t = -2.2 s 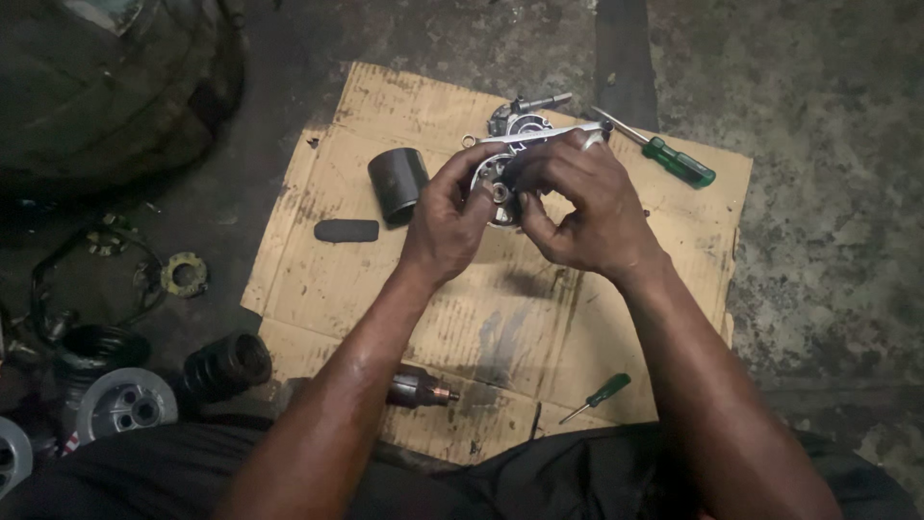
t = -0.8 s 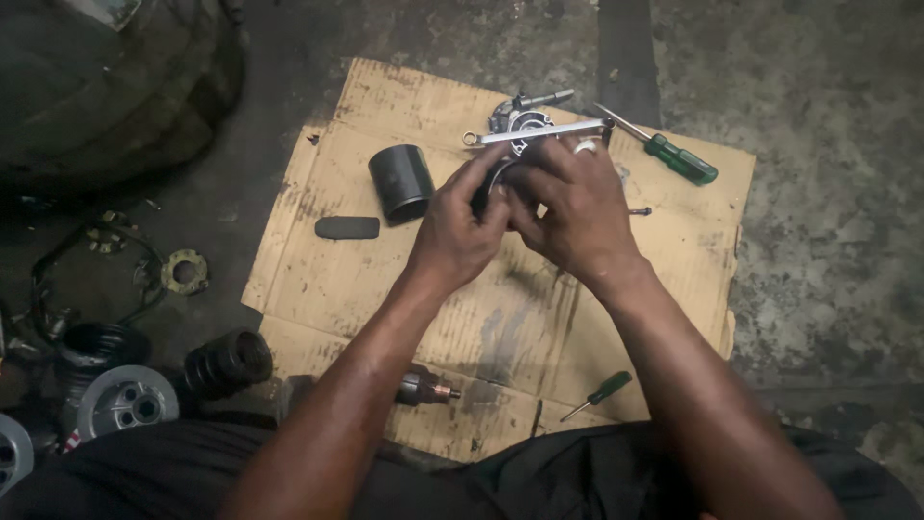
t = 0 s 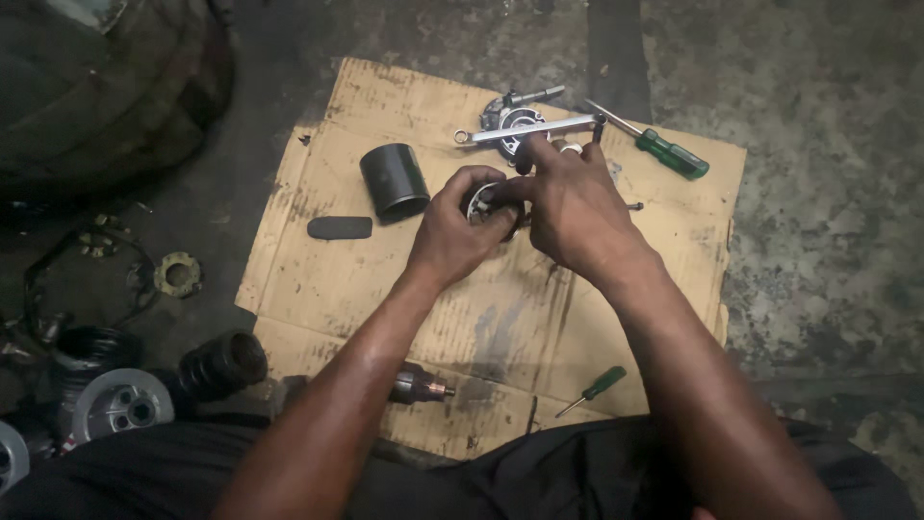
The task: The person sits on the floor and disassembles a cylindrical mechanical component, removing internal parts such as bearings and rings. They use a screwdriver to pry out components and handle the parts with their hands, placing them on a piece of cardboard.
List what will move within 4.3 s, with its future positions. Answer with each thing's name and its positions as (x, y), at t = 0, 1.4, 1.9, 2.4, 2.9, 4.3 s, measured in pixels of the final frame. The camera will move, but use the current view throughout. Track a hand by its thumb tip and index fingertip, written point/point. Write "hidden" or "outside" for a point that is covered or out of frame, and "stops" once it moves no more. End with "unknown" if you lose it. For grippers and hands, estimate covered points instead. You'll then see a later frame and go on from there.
round metal motor end cap with brush holder: (491, 207) (491, 222) (496, 241) (498, 242) (501, 245) (499, 235)
small green-handled screwdriver: (593, 390) (589, 390) (570, 176) (529, 187) (524, 196) (519, 201)
left hand: (510, 214)/(499, 183) (488, 211)/(502, 195) (492, 233)/(516, 222) (498, 229)/(522, 217) (501, 229)/(524, 221) (490, 214)/(507, 205)
right hand: (535, 210)/(493, 195) (592, 378)/(590, 352) (565, 178)/(556, 161) (532, 175)/(525, 160) (530, 179)/(522, 167) (506, 186)/(496, 148)

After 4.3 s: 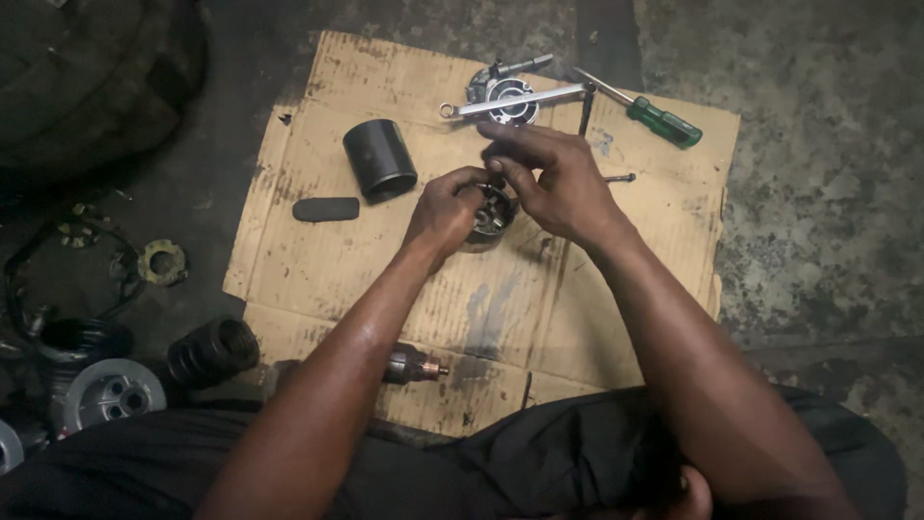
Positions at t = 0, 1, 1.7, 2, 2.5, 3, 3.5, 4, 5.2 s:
round metal motor end cap with brush holder: (489, 215) (489, 216) (489, 217) (490, 219) (491, 218) (490, 219) (490, 221) (487, 222) (475, 235)
left hand: (479, 193)/(497, 184) (483, 198)/(497, 187) (483, 198)/(497, 186) (485, 195)/(503, 181) (484, 196)/(498, 181) (483, 195)/(494, 180) (481, 199)/(492, 181) (481, 197)/(492, 187) (467, 236)/(482, 195)
right hand: (493, 162)/(481, 122) (500, 159)/(482, 123) (497, 162)/(481, 118) (495, 162)/(480, 121) (494, 163)/(478, 126) (494, 167)/(487, 130) (496, 168)/(491, 123) (491, 168)/(484, 124) (515, 156)/(526, 147)

